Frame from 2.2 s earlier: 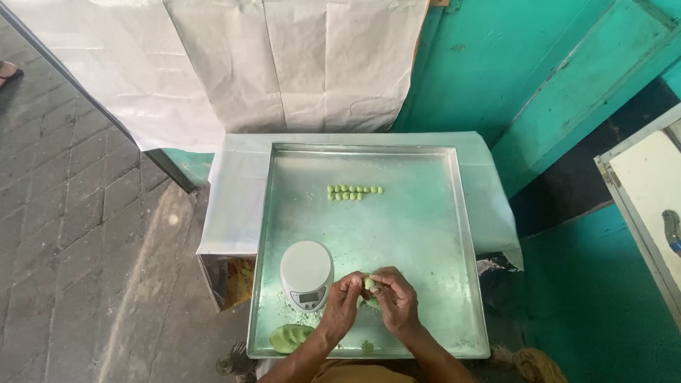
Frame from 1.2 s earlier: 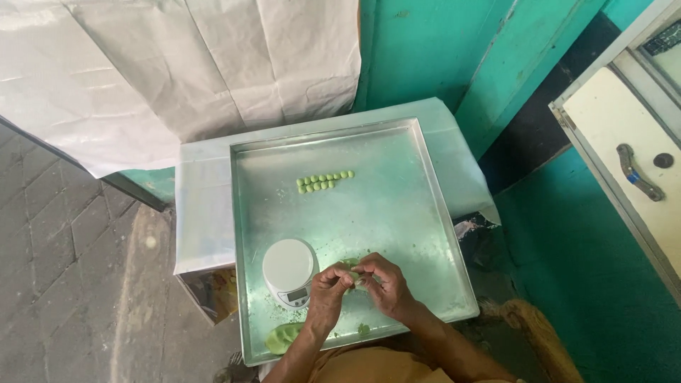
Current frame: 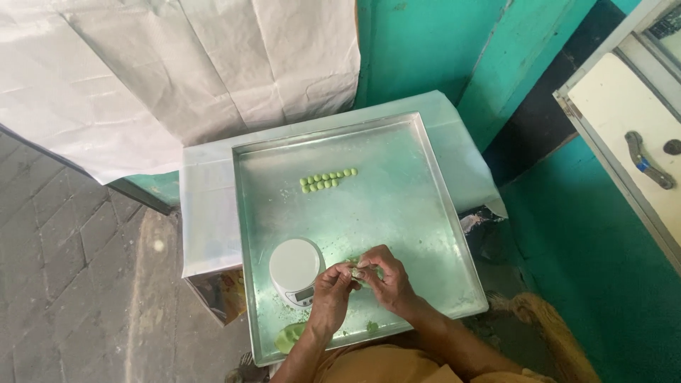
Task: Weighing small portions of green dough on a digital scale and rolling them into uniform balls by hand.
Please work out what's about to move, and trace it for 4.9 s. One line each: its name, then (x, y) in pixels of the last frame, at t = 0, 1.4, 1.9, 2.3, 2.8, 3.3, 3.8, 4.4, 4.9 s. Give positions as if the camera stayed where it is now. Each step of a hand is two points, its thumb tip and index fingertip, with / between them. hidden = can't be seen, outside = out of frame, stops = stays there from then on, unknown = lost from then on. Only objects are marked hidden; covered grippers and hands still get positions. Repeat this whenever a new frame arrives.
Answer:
left hand: (350, 270)/(357, 274) (358, 286)/(364, 272) (335, 272)/(350, 292) (348, 271)/(348, 266) (354, 274)/(368, 282) (358, 270)/(365, 276) (350, 275)/(373, 275) (346, 276)/(350, 273) (344, 279)/(356, 268)
right hand: (360, 270)/(361, 267) (364, 272)/(353, 278) (354, 278)/(358, 270) (358, 277)/(350, 266) (371, 273)/(359, 263) (368, 275)/(369, 268) (365, 278)/(365, 270) (355, 285)/(354, 271) (360, 277)/(357, 268)

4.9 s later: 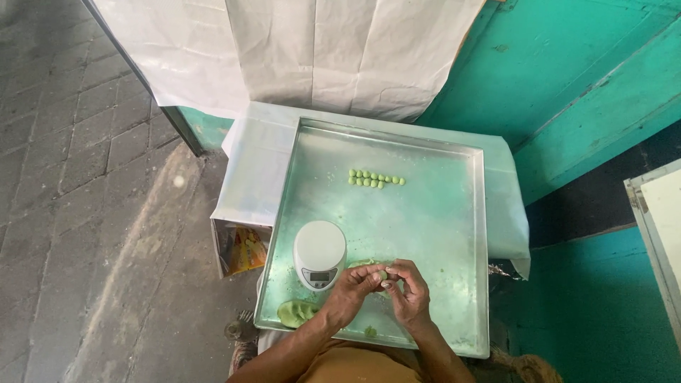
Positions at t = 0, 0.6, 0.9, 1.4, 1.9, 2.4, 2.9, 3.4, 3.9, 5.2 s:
left hand: (381, 275)/(392, 269) (383, 276)/(395, 277) (383, 278)/(391, 280) (377, 271)/(383, 268) (388, 277)/(395, 270) (385, 271)/(390, 277) (380, 276)/(379, 270) (375, 275)/(375, 267) (375, 272)/(387, 274) (370, 274)/(380, 222)
right hand: (388, 280)/(388, 271) (386, 287)/(383, 267) (385, 282)/(388, 275) (386, 284)/(384, 272) (395, 278)/(393, 275) (393, 279)/(388, 272) (382, 284)/(377, 274) (378, 282)/(372, 272) (381, 282)/(380, 273) (382, 323)/(404, 261)

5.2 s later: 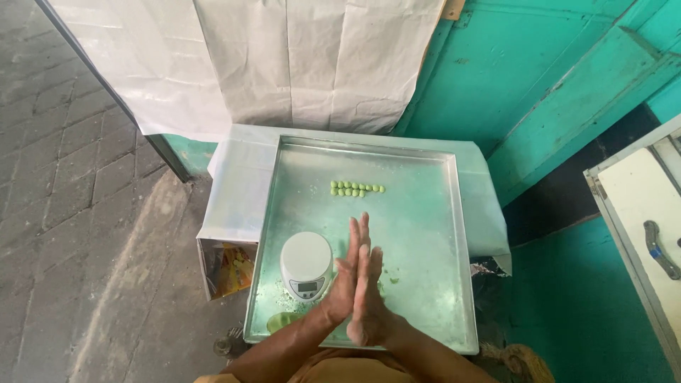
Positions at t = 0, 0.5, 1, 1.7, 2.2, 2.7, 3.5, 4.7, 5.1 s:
small green dough ball: hidden hidden hidden hidden hidden (373, 244) (372, 199) (363, 188) (366, 189)
left hand: (343, 266)/(353, 219) (349, 274)/(365, 234) (340, 266)/(353, 219) (333, 249)/(357, 223) (311, 237)/(346, 224) (300, 243)/(330, 228) (295, 258)/(321, 244) (303, 261)/(328, 248) (351, 280)/(351, 265)
right hand: (357, 312)/(375, 251) (367, 290)/(391, 246) (368, 281)/(387, 235) (358, 278)/(366, 230) (341, 279)/(334, 261) (373, 250)/(375, 237) (371, 202)/(374, 197) (364, 193)/(367, 191) (371, 211)/(373, 209)

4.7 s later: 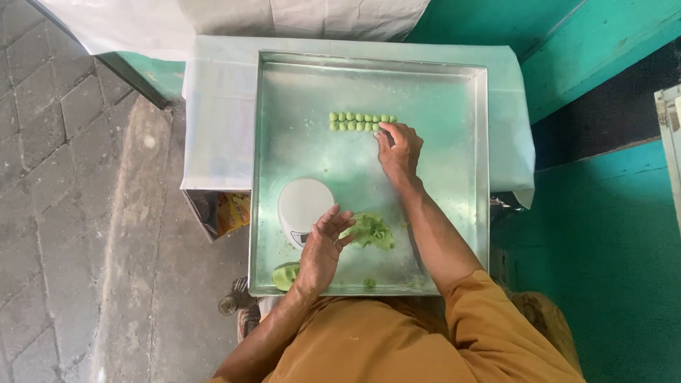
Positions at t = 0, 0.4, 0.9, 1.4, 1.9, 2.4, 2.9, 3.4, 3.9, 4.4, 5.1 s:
small green dough portion: hidden hidden hidden hidden hidden hidden hidden (415, 222) (365, 230) (322, 211) (362, 235)
large ragged green dough lump: (370, 230) (370, 230) (376, 233) (375, 228) (378, 233) (368, 231) (365, 225) (380, 236) (370, 244) stops
left hand: (310, 227)/(337, 206) (366, 246)/(364, 227) (366, 235)/(363, 238) (367, 231)/(362, 236) (356, 233)/(363, 228) (354, 233)/(361, 224) (361, 235)/(369, 227) (365, 238)/(370, 228) (359, 225)/(361, 221) (278, 195)/(281, 185) (362, 235)/(365, 230)
right hand: (376, 132)/(380, 128) (386, 155)/(387, 152) (390, 232)/(388, 228) (388, 232)/(388, 228) (403, 229)/(396, 222) (373, 235)/(375, 226) (368, 228)/(370, 219) (415, 224)/(412, 209) (376, 233)/(373, 220) (403, 223)/(398, 219) (364, 231)/(364, 223)

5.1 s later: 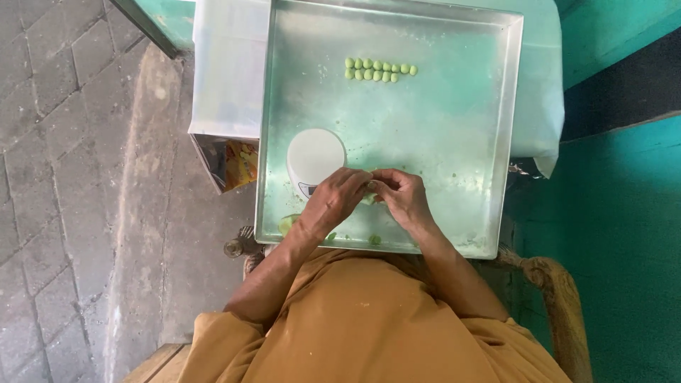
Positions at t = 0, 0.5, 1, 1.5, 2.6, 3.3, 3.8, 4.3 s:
small green dough portion: (368, 185) (373, 182) (313, 157) hidden (388, 179) (382, 188) stops
left hand: (368, 185)/(372, 180) (365, 185)/(369, 182) (304, 148)/(308, 138) (335, 163)/(336, 163) (386, 180)/(384, 170) (378, 185)/(380, 193) (378, 192)/(375, 183) (377, 193)/(379, 188)
right hand: (370, 181)/(371, 174) (379, 184)/(381, 177) (409, 182)/(403, 176) (388, 190)/(386, 182) (401, 183)/(396, 178) (392, 190)/(390, 185) (393, 187)/(400, 181) (380, 192)/(378, 192)

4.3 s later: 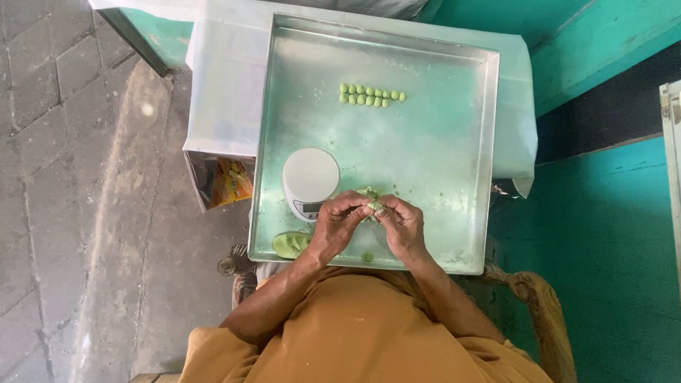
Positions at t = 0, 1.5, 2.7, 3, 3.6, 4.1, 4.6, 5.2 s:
small green dough portion: (375, 206) (385, 201) (373, 199) (379, 203) (392, 202) (395, 201) (384, 203) (384, 199)
left hand: (375, 208)/(376, 203) (390, 204)/(386, 199) (372, 200)/(371, 205) (377, 198)/(379, 205) (391, 204)/(393, 214) (393, 206)/(401, 195) (383, 200)/(387, 202) (379, 204)/(389, 196)
right hand: (376, 208)/(373, 208) (390, 199)/(380, 198) (377, 203)/(372, 195) (381, 204)/(378, 199) (399, 202)/(393, 196) (402, 201)/(396, 197) (387, 208)/(381, 205) (388, 199)/(387, 194)

